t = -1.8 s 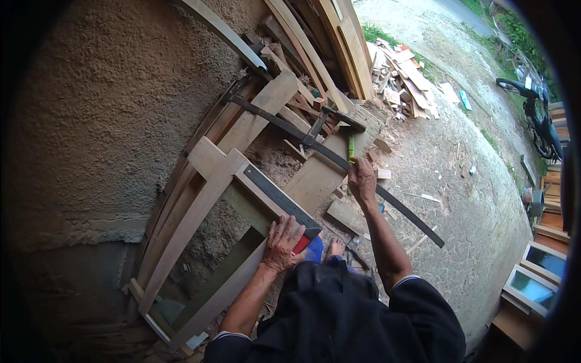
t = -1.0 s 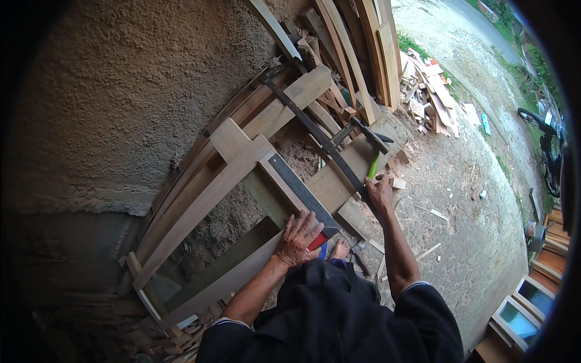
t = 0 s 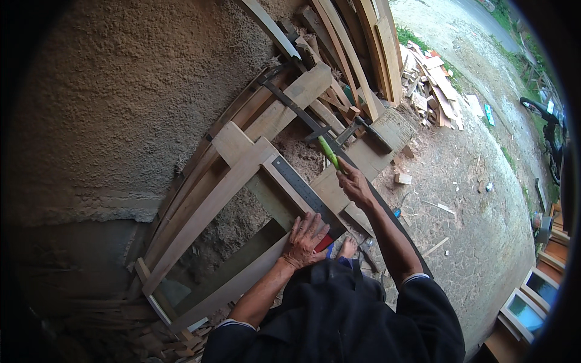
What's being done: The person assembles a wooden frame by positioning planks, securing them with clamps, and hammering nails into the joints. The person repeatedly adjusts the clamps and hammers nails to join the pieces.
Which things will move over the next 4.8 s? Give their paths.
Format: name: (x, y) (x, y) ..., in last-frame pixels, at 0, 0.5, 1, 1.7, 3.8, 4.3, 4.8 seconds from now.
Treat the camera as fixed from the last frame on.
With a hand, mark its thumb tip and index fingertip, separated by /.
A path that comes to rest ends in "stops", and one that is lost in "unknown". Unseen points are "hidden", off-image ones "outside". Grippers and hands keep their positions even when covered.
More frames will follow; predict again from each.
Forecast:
hammer with green handle: (327, 150) (308, 152) (305, 159) (307, 171) (312, 161) (305, 173) (335, 191)
right hand: (339, 174)/(338, 160) (322, 172)/(321, 156) (322, 181)/(315, 166) (322, 208)/(314, 197) (325, 187)/(321, 170) (324, 206)/(323, 179) (336, 218)/(343, 215)

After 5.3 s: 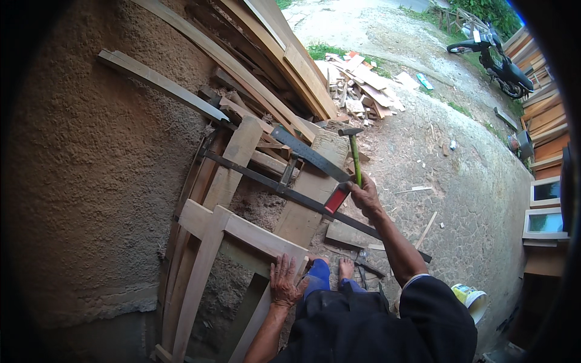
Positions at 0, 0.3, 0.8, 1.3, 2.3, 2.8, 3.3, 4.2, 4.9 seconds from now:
hammer with green handle: (355, 154) (359, 119) (342, 129) (336, 151) (344, 153) stops
steel try square with red handle: (322, 165) (337, 133) (327, 139) (328, 139) (326, 135) stops
long steel bar clamp: (300, 198) (300, 198) (300, 198) (300, 198) (305, 212) (305, 239) (296, 287) (297, 298) (297, 296)
right hand: (347, 181)/(349, 179) (357, 141)/(359, 137) (349, 150)/(351, 142) (350, 166)/(348, 153) (344, 240)/(352, 239) (368, 285)/(377, 281) (375, 322)/(385, 316) (368, 328)/(372, 321) (369, 326)/(370, 320)

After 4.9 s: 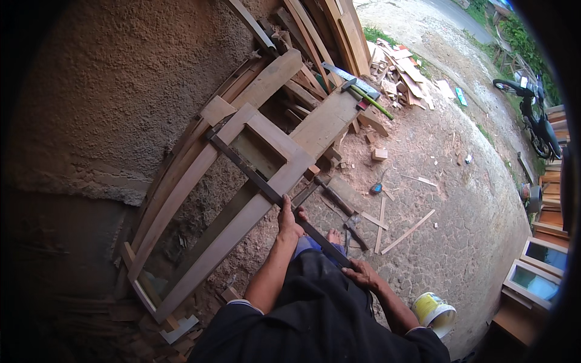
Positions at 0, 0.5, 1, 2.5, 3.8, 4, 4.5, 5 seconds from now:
left hand: (283, 194)/(293, 203) (281, 196)/(293, 203) (283, 195)/(296, 206) (288, 198)/(297, 206) (289, 192)/(293, 211) (288, 192)/(294, 211) (301, 211)/(296, 230) (334, 185)/(318, 180)
right hand: (344, 270)/(346, 268) (349, 202)/(341, 203) (344, 204)/(346, 200) (322, 241)/(329, 249) (342, 209)/(345, 209) (342, 211)/(348, 207) stops

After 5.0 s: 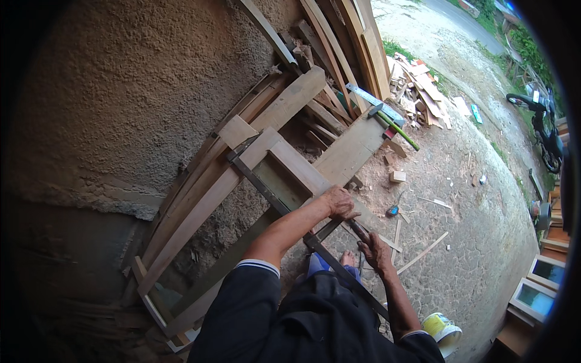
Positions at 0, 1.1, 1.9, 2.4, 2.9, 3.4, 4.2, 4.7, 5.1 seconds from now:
long steel bar clamp: (310, 239) (308, 237) (316, 247) (317, 251) (316, 248) (317, 242) (317, 242) (319, 253) (313, 246)
left hand: (356, 216)/(340, 210) (359, 213)/(344, 212) (253, 154)/(238, 145) stops
right hand: (360, 246)/(368, 237) (350, 238)/(357, 231) (354, 240)/(360, 240) (358, 236)/(364, 232) (353, 239)/(363, 224) (354, 240)/(356, 235) (354, 237)/(363, 227) (359, 253)/(364, 250) (354, 240)/(363, 232)

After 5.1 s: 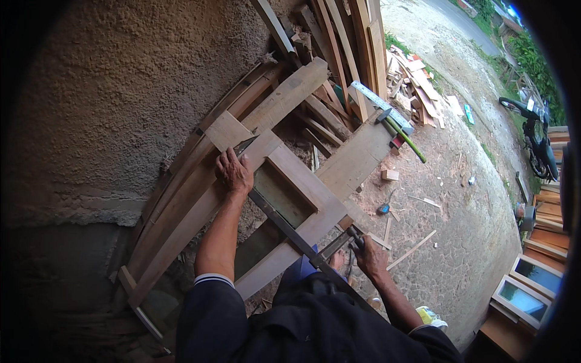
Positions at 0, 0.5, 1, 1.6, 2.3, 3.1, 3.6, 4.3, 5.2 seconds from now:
long steel bar clamp: (310, 253) (311, 252) (304, 249) (430, 308) stops
left hand: (244, 157)/(229, 148) (247, 159)/(231, 149) (238, 152)/(223, 143) (313, 248)/(310, 226) (329, 296)/(330, 291) (366, 244)/(368, 240) (345, 221)/(347, 220) (346, 227)/(348, 225) (370, 267)/(375, 281)
right hand: (355, 250)/(364, 242) (358, 257)/(363, 258) (355, 248)/(356, 242) (315, 295)/(317, 284) (335, 311)/(335, 308) (356, 292)/(359, 289) (356, 283)/(359, 284) (355, 283)/(357, 283) (365, 287)/(364, 284)

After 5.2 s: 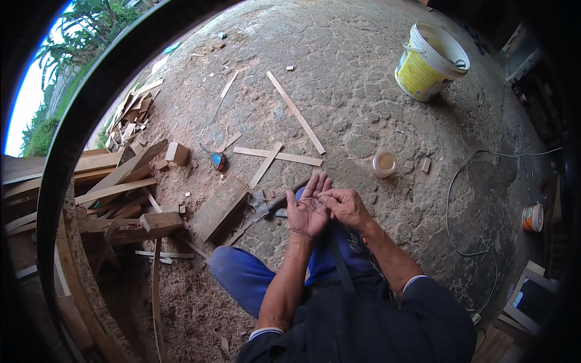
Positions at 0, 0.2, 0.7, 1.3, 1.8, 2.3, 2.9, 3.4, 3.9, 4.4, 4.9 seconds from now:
small bunch of nails: (317, 203) (317, 200) (301, 212) hidden hidden hidden hidden hidden hidden hidden hidden
left hand: (285, 188)/(318, 174) (282, 187)/(318, 171) (279, 189)/(306, 177) (283, 196)/(295, 192) (281, 196)/(297, 194) (283, 197)/(298, 194) (285, 197)/(300, 193) (285, 198)/(299, 194) (286, 197)/(299, 194) (285, 199)/(299, 195) (280, 191)/(294, 187)
right hand: (324, 198)/(322, 199) (330, 193)/(325, 195) (355, 180)/(355, 179) (355, 199)/(357, 191) (353, 200)/(354, 193) (354, 195)/(353, 192) (353, 200)/(351, 199) (354, 194)/(352, 192) (347, 202)/(348, 200) (344, 199)/(344, 199) (346, 204)/(347, 194)

